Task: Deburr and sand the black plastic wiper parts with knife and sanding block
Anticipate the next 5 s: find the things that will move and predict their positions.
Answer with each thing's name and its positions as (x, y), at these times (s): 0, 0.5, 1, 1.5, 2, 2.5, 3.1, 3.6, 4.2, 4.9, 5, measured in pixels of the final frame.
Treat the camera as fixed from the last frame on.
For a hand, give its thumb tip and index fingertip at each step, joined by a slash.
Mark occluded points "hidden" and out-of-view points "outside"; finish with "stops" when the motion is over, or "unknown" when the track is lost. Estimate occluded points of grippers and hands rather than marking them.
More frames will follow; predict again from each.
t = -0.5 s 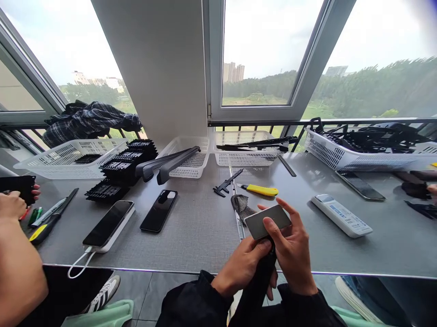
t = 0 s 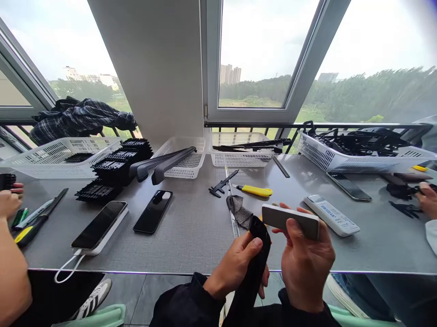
gray sanding block: (290, 222) (271, 237) (260, 248) (265, 237) (246, 241) (253, 238) (251, 234) (251, 238) (256, 233) (257, 241) (259, 237)
long black plastic wiper part: (253, 272) (244, 266) (242, 268) (251, 270) (240, 266) (242, 258) (244, 259) (244, 261) (247, 263) (243, 258) (244, 257)
left hand: (261, 238)/(269, 242) (247, 223)/(251, 241) (247, 224)/(258, 247) (249, 229)/(256, 245) (230, 217)/(248, 225) (236, 220)/(255, 228) (238, 219)/(253, 230) (235, 218)/(250, 228) (242, 220)/(256, 243) (238, 220)/(248, 241) (239, 221)/(249, 243)
right hand: (287, 216)/(294, 210) (269, 221)/(275, 209) (252, 236)/(254, 222) (261, 223)/(266, 216) (243, 226)/(245, 215) (251, 227)/(255, 217) (252, 222)/(254, 212) (252, 224)/(249, 215) (260, 219)/(256, 212) (255, 222)/(256, 218) (259, 220)/(259, 216)

